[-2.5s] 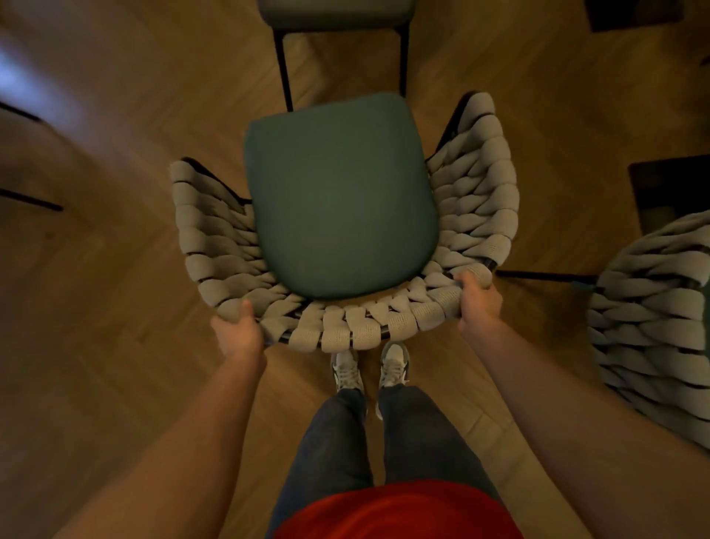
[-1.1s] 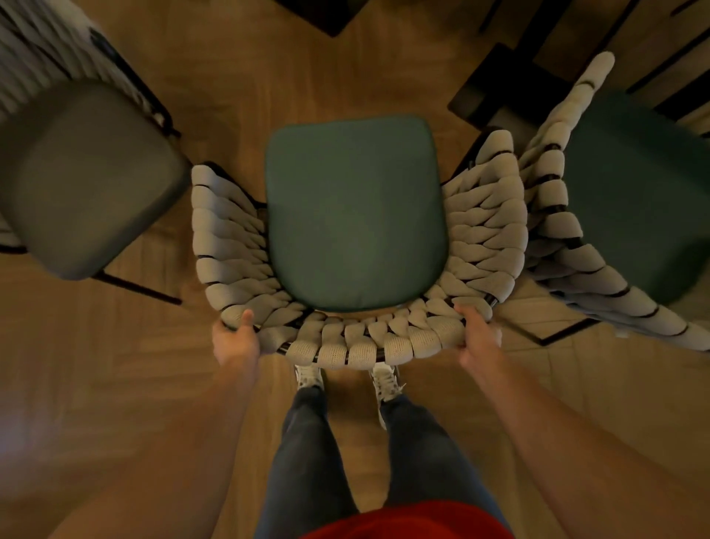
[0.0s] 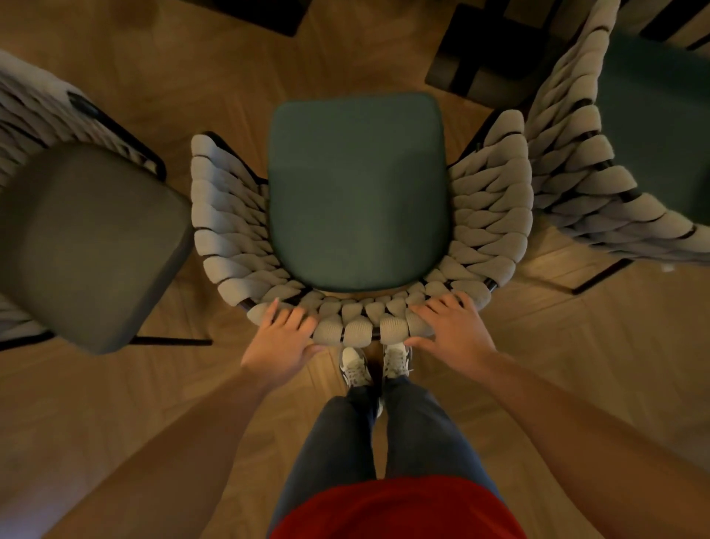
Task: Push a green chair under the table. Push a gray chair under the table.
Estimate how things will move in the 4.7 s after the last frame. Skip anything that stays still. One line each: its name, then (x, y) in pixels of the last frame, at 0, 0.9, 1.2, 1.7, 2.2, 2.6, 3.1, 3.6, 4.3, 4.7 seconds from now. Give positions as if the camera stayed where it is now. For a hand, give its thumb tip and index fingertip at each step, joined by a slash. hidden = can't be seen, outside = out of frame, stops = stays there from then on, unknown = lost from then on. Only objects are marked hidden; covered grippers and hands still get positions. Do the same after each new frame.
green-seat woven chair: (359, 206) (339, 137) (352, 110) (376, 61) (397, 17) outside outside (418, 76) stops
left hand: (323, 344)/(311, 324) (273, 253)/(273, 235) (280, 214)/(284, 196) (302, 160)/(308, 144) (317, 111)/(323, 97) (328, 89)/(333, 76) (323, 81)/(328, 65) (271, 135)/(273, 141) (39, 298)/(53, 303) outside
right hand: (403, 336)/(412, 304) (349, 260)/(372, 241) (351, 230)/(373, 213) (372, 178)/(392, 164) (387, 134)/(404, 122) (395, 115)/(411, 105) (395, 107)/(407, 96) (351, 169)/(352, 166) (143, 263)/(149, 262) (38, 315)/(43, 312)

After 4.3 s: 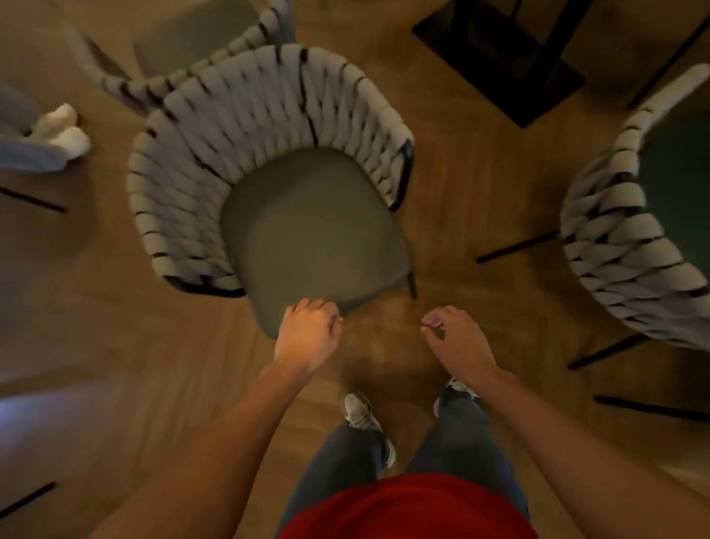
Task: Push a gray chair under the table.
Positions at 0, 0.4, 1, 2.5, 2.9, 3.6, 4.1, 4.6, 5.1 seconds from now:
gray-seat woven chair: (305, 222) (305, 222) (305, 222) (310, 228) (312, 229) (324, 250) (321, 259) (320, 259) (330, 263)
left hand: (337, 315)/(336, 320) (207, 308)/(211, 313) (98, 212)/(107, 217) (190, 81)/(212, 85) (191, 99)/(212, 105) (156, 183)/(181, 178) (142, 233)/(172, 222) (209, 117)/(221, 103) (223, 129)/(232, 119)
right hand: (423, 327)/(422, 325) (314, 320)/(315, 318) (187, 239)/(193, 238) (168, 104)/(201, 118) (169, 117)/(199, 121) (150, 202)/(179, 191) (141, 250)/(171, 240) (154, 291)/(157, 313) (184, 287)/(186, 300)

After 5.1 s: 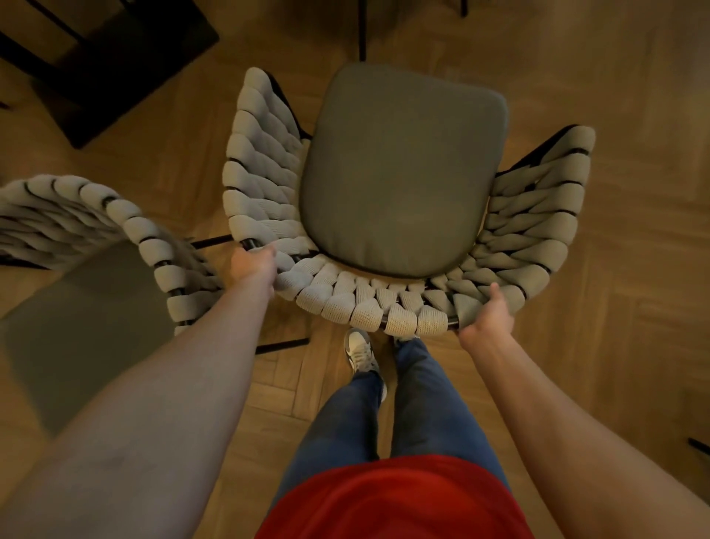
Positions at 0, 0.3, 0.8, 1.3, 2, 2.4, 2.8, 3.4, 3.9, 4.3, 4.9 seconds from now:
gray-seat woven chair: (399, 187) (383, 172) (336, 149) (293, 115) (249, 64) (229, 34) (214, 16) outside outside outside outside
left hand: (274, 245)/(252, 246) (272, 248)/(251, 252) (265, 242)/(243, 258) (222, 194)/(208, 215) (168, 123)/(155, 152) (152, 79)/(145, 110) (137, 54)/(131, 85) (114, 23)/(110, 55) (113, 11)/(107, 44) (118, 11)/(115, 40) (167, 101)/(182, 106)
right hand: (484, 280)/(487, 294) (488, 240)/(496, 253) (462, 150)/(469, 162) (403, 74)/(413, 91) outside/(354, 17) outside outside outside outside outside (226, 1)/(237, 23)

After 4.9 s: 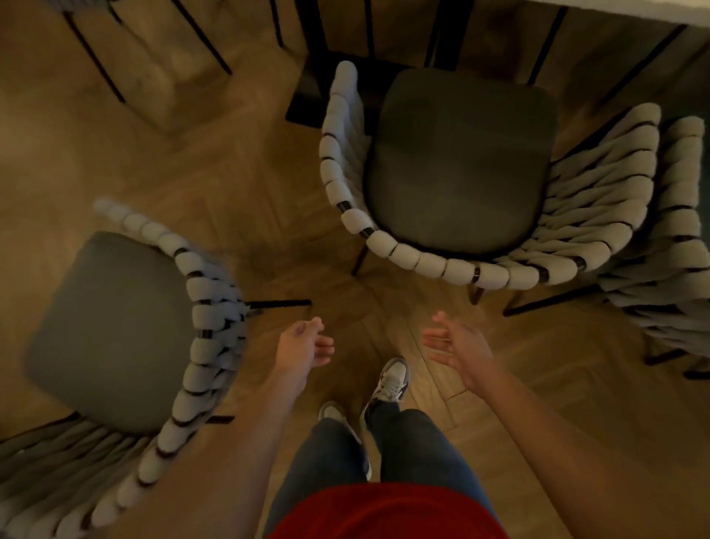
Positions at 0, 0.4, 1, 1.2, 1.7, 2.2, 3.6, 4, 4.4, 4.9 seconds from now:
gray-seat woven chair: (122, 339) (122, 339) (122, 339) (136, 341) (138, 338) (165, 289) (207, 199) (194, 198) (197, 196) (204, 164)
left hand: (317, 321)/(324, 329) (217, 410)/(236, 414) (119, 501)/(152, 486) (97, 501)/(126, 488) (79, 498)/(104, 516) (58, 430)/(71, 441) (33, 236)/(37, 245) (51, 293)/(79, 268) (67, 296)/(95, 276) (68, 241)/(96, 230)
right hand: (437, 315)/(431, 320) (307, 356)/(309, 357) (195, 342)/(218, 334) (182, 319)/(203, 318) (191, 321)/(211, 305) (212, 310)/(231, 299) (188, 275)/(209, 282) (115, 301)/(148, 273) (92, 298)/(157, 287) (101, 242)/(159, 244)

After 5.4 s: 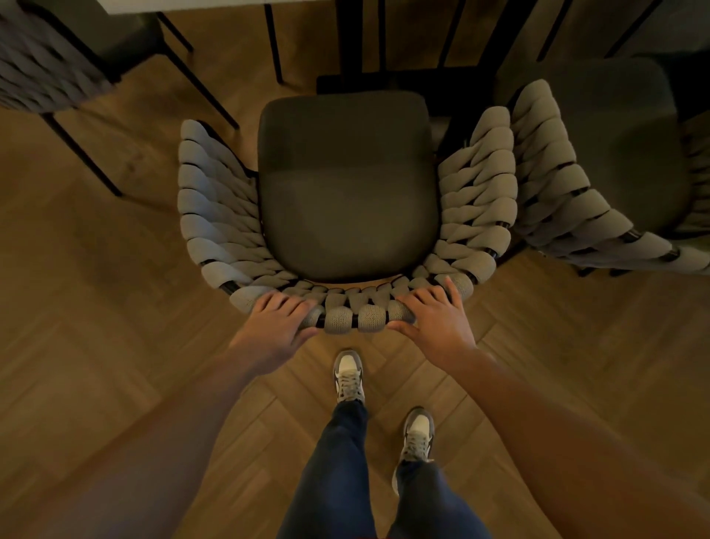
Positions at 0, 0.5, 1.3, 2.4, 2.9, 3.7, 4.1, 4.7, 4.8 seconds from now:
gray-seat woven chair: (348, 200) (358, 176) (350, 185) (348, 185) (348, 184) (344, 165) stops
left hand: (318, 325)/(312, 303) (315, 278)/(313, 260) (321, 291)/(314, 277) (314, 291)/(308, 275) (313, 287)/(306, 274) (208, 281)/(217, 287) (53, 274)/(72, 277) outside outside
right hand: (387, 315)/(398, 299) (386, 273)/(396, 261) (391, 286)/(394, 268) (380, 289)/(386, 271) (383, 275)/(392, 253) (298, 272)/(298, 261) (143, 257)/(153, 250) outside outside

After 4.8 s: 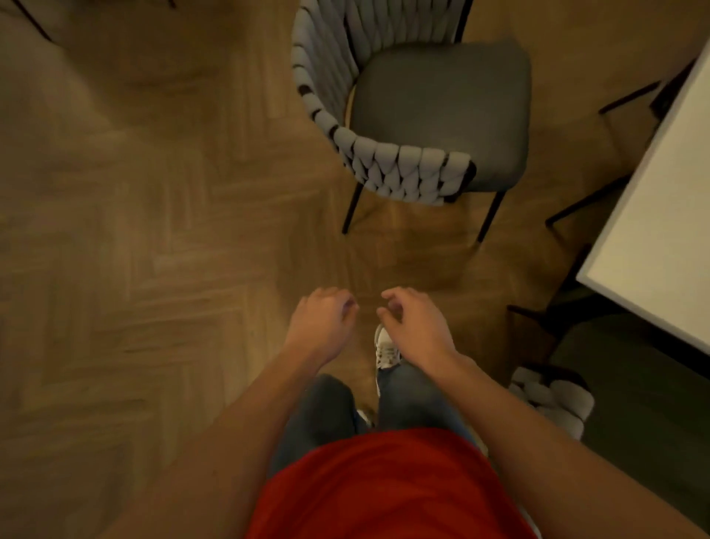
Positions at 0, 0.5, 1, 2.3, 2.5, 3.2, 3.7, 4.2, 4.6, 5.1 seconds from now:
gray-seat woven chair: (430, 117) (430, 117) (434, 113) (430, 86) (444, 89) (486, 97) (491, 57) (493, 86) (489, 91) (505, 101)
left hand: (354, 303)/(352, 308) (299, 157)/(302, 163) (270, 70)/(283, 67) (322, 12)/(344, 17) (345, 10)/(368, 22) (400, 33)/(420, 49) (449, 5)/(467, 11) (476, 5)/(484, 4) (477, 7)/(485, 5) (498, 16)/(505, 14)
right hand: (379, 308)/(381, 293) (331, 153)/(337, 144) (307, 83)/(320, 81) (315, 39)/(332, 69) (334, 45)/(349, 76) (385, 65)/(394, 102) (405, 85)/(415, 114) (391, 141)/(382, 169) (379, 138)/(370, 161) (394, 146)/(384, 168)

